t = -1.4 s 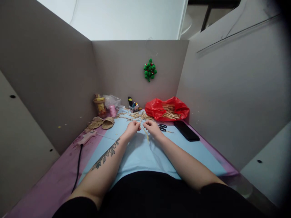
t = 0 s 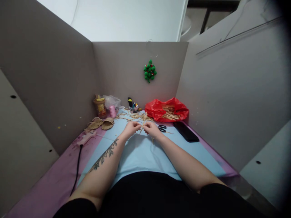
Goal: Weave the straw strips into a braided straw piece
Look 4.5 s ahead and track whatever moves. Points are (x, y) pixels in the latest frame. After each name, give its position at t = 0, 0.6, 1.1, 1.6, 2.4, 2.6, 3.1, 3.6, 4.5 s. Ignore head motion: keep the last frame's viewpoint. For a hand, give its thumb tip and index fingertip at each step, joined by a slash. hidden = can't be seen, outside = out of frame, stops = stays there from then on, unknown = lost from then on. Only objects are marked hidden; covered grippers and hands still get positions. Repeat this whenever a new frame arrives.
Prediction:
left hand: (141, 126)/(142, 128) (146, 132)/(150, 132) (144, 128)/(144, 130) (144, 127)/(143, 130) (142, 126)/(140, 128) (141, 126)/(138, 128) (142, 126)/(141, 129) (142, 126)/(141, 129) (144, 126)/(144, 127)
right hand: (143, 127)/(144, 129) (146, 126)/(147, 127) (143, 128)/(145, 128) (143, 128)/(144, 128) (141, 129)/(140, 132) (139, 131)/(139, 132) (141, 126)/(141, 128) (142, 127)/(145, 129) (143, 125)/(144, 127)

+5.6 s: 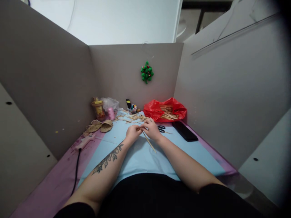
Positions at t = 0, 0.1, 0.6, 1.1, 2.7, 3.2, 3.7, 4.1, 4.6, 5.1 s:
braided straw piece: (141, 128) (141, 128) (143, 129) (143, 127) (140, 125) (137, 122) (136, 119) (144, 128) stops
flat straw strip: hidden hidden hidden hidden hidden (168, 108) (145, 125) (162, 124) (150, 125) (159, 131)
left hand: (142, 130)/(141, 132) (142, 131)/(141, 133) (143, 131)/(142, 133) (144, 128)/(143, 130) (141, 126)/(140, 127) (138, 123)/(137, 124) (138, 122)/(138, 123) (145, 130)/(143, 131) (146, 129)/(145, 130) (146, 129)/(145, 129)
right hand: (142, 127)/(140, 128) (141, 128)/(140, 130) (143, 126)/(142, 127) (145, 122)/(145, 123) (166, 118)/(166, 116) (173, 110)/(174, 108) (154, 122)/(153, 119) (160, 119)/(161, 118) (151, 123)/(153, 125) (157, 119)/(159, 121)

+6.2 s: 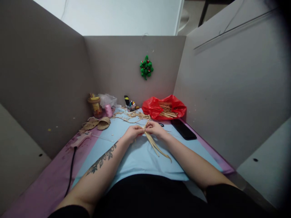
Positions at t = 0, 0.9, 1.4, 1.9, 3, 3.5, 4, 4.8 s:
flat straw strip: (155, 144) (154, 140) (151, 140) (150, 137) (149, 135) (149, 136) (148, 135) (147, 134)
left hand: (146, 130)/(144, 132) (144, 127)/(144, 128) (145, 128)/(145, 129) (144, 126)/(143, 126) (144, 126)/(143, 127) (146, 128)/(145, 129) (144, 127)/(144, 127) (144, 126)/(142, 127)

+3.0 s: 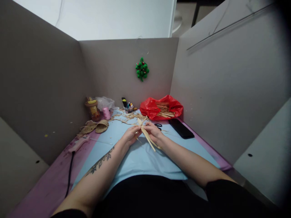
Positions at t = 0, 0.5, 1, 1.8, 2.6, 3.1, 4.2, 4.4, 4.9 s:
braided straw piece: (141, 127) (142, 128) (141, 127) (140, 126) (140, 127) (142, 128) (144, 130) (146, 133) (147, 136)
flat straw strip: (147, 136) (147, 137) (147, 135) (146, 135) (145, 134) (145, 133) (146, 139) (147, 140) (148, 142)
left hand: (141, 127)/(141, 128) (144, 129)/(143, 130) (142, 128)/(142, 128) (142, 127)/(141, 128) (142, 127)/(141, 128) (143, 129)/(142, 129) (145, 132)/(146, 132) (147, 134)/(147, 134) (148, 138)/(147, 138)
right hand: (144, 128)/(147, 126) (143, 128)/(147, 125) (143, 129)/(146, 125) (144, 130)/(146, 125) (143, 129)/(146, 125) (144, 129)/(147, 125) (143, 125)/(140, 125) (146, 121)/(143, 122) (148, 120)/(147, 122)

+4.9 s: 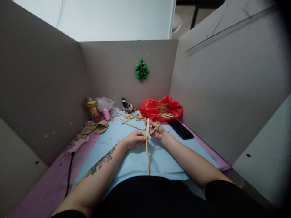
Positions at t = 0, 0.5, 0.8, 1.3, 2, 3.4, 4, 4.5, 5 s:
braided straw piece: (147, 136) (143, 129) (136, 125) (139, 126) (140, 127) (140, 129) stops
flat straw strip: (147, 143) (153, 141) (148, 140) (148, 142) (147, 142) (144, 145) (144, 146) (145, 147) (147, 147)
left hand: (147, 139)/(147, 139) (142, 130)/(142, 130) (137, 125)/(136, 126) (141, 127)/(140, 128) (142, 128)/(141, 129) (141, 129)/(140, 132) (141, 132)/(139, 135) (140, 132)/(138, 134) (139, 129)/(139, 132)
right hand: (147, 120)/(147, 123) (146, 126)/(148, 127) (142, 128)/(143, 129) (139, 127)/(141, 129) (140, 128)/(142, 128) (141, 133)/(141, 130) (139, 131)/(143, 131) stops

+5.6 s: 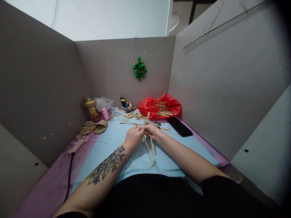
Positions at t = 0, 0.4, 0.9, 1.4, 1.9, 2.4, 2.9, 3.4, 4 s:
braided straw piece: (144, 128) (143, 127) (140, 129) (140, 128) (139, 129) (135, 128) stops
flat straw strip: (148, 147) (151, 140) (152, 143) (150, 144) (145, 143) (141, 142) (138, 142) stops
left hand: (143, 133)/(143, 134) (140, 131)/(143, 129) (141, 130)/(139, 133) (141, 128)/(140, 132) (140, 128)/(137, 130) (136, 125)/(135, 129) stops
right hand: (141, 130)/(144, 129) (141, 128)/(145, 129) (137, 130)/(142, 129) (139, 129)/(142, 129) (139, 132)/(140, 135) (137, 131)/(135, 132) (137, 132)/(140, 134) stops

